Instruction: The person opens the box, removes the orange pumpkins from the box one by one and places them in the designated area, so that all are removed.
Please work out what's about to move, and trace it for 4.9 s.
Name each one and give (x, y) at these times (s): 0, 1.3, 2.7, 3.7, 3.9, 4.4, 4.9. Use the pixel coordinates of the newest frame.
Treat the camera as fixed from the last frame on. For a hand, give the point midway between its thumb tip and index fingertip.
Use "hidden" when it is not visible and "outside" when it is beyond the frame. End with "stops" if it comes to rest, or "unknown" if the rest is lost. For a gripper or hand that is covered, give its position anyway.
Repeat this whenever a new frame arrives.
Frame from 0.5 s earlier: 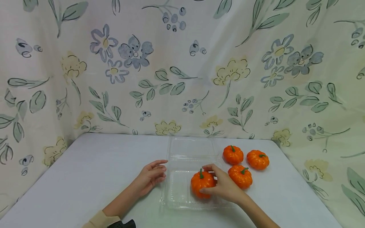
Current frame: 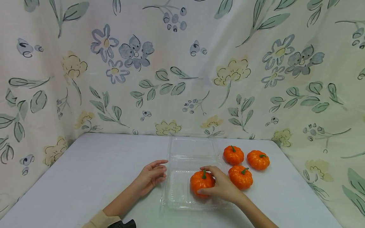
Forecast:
small orange pumpkin: (202, 184) (204, 179) (219, 176) (237, 176) (241, 175) (251, 176) (260, 175)
right hand: (200, 182) (203, 179) (219, 174) (238, 175) (242, 174) (253, 174) (264, 172)

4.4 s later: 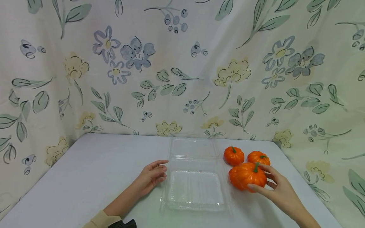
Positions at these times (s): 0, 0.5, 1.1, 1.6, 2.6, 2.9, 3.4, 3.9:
small orange pumpkin: (252, 177) (261, 176) (269, 177) (271, 178) (270, 182) stops
right hand: (254, 175) (264, 173) (273, 173) (276, 174) (273, 179) stops

